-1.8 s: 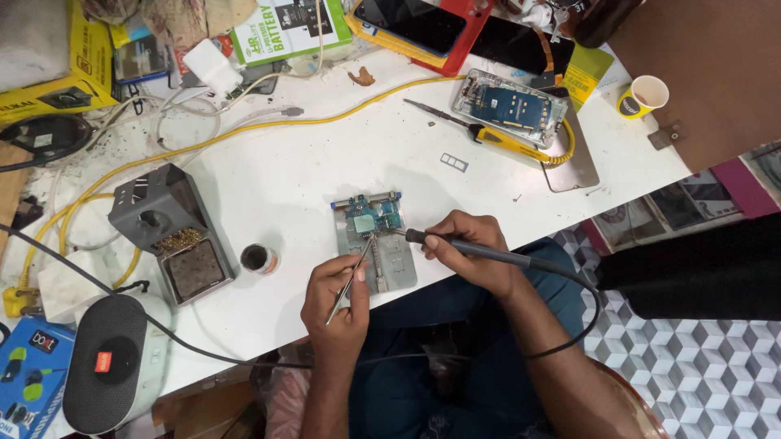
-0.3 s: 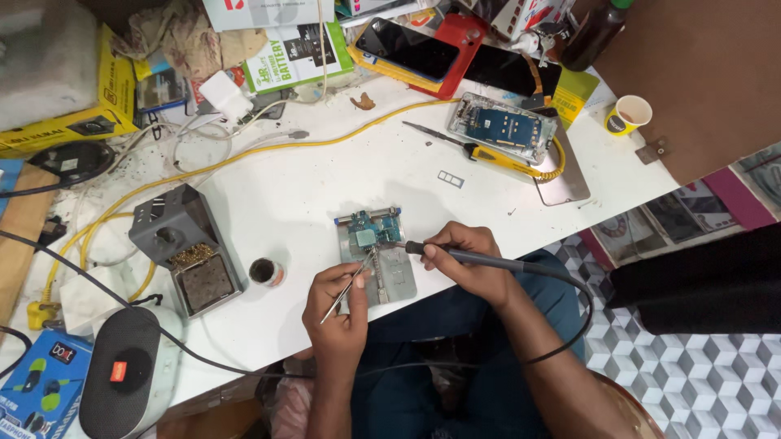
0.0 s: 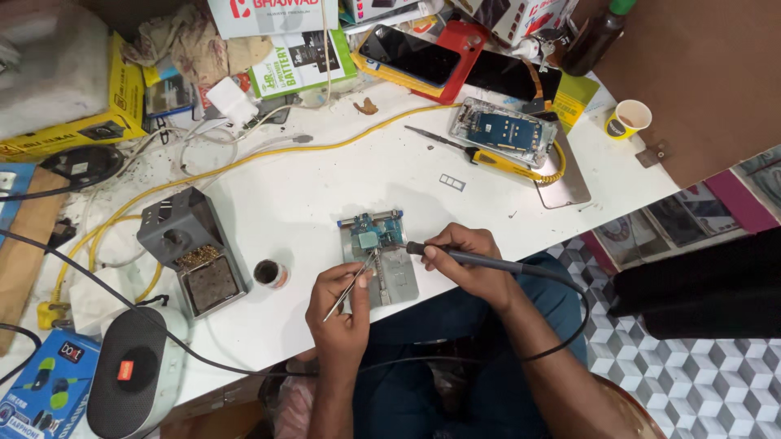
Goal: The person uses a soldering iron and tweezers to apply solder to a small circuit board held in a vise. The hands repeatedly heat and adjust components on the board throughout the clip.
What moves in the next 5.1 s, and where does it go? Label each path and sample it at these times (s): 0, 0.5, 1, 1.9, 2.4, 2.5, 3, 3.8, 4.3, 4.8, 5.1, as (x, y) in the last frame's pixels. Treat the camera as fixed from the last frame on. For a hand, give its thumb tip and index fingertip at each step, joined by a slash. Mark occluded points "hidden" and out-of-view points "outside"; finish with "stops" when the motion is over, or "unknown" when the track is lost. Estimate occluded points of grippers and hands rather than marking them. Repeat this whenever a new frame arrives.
grey soldering iron: (461, 257) (458, 257) (461, 255) (482, 240) (475, 242) stops
metal tweezers: (349, 287) (338, 284) (326, 277) (314, 268) (327, 261) stops
left hand: (362, 280)/(354, 283) (352, 280)/(344, 276) (329, 273)/(326, 268) (336, 261)/(326, 252) (341, 259)/(334, 249) (342, 256)/(336, 247) (350, 255)/(345, 251) stops
right hand: (427, 251)/(429, 254) (425, 253)/(427, 254) (429, 249)/(432, 253) (447, 236)/(438, 234) (438, 239)/(434, 236) stops

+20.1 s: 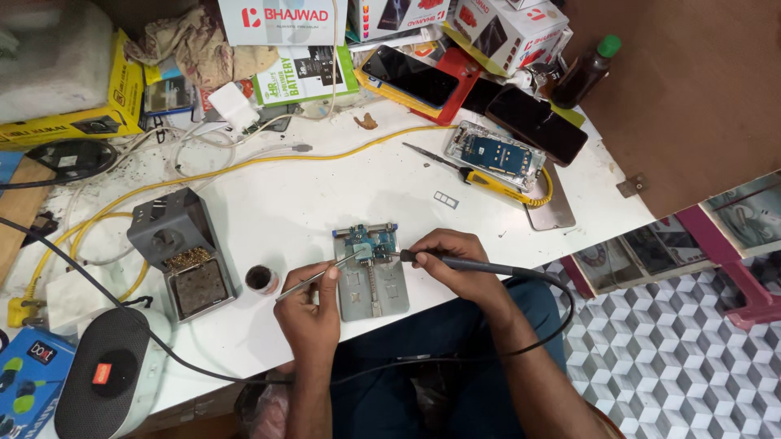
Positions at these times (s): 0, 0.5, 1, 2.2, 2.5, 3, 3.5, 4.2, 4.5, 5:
grey soldering iron: (456, 263) (457, 264) (457, 265) (458, 265) (458, 267) (458, 265) (475, 251) (462, 286) stops
right hand: (417, 256)/(412, 254) (419, 257)/(414, 256) (420, 260)/(414, 258) (419, 259)/(415, 258) (418, 261)/(415, 260) (419, 259)/(414, 261) (448, 237)/(433, 232) (427, 277)/(435, 269) stops

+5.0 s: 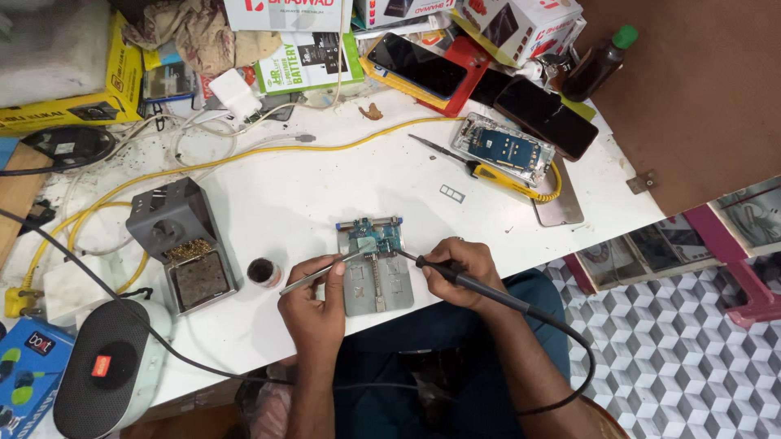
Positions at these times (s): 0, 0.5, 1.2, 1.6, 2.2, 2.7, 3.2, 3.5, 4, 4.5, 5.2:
grey soldering iron: (463, 280) (461, 281) (458, 283) (458, 283) (473, 264) (462, 268) stops
right hand: (427, 269)/(435, 264) (424, 272)/(430, 264) (422, 275)/(427, 266) (422, 273)/(429, 267) (435, 255)/(438, 253) (427, 265)/(436, 258) (425, 259)/(437, 259) stops

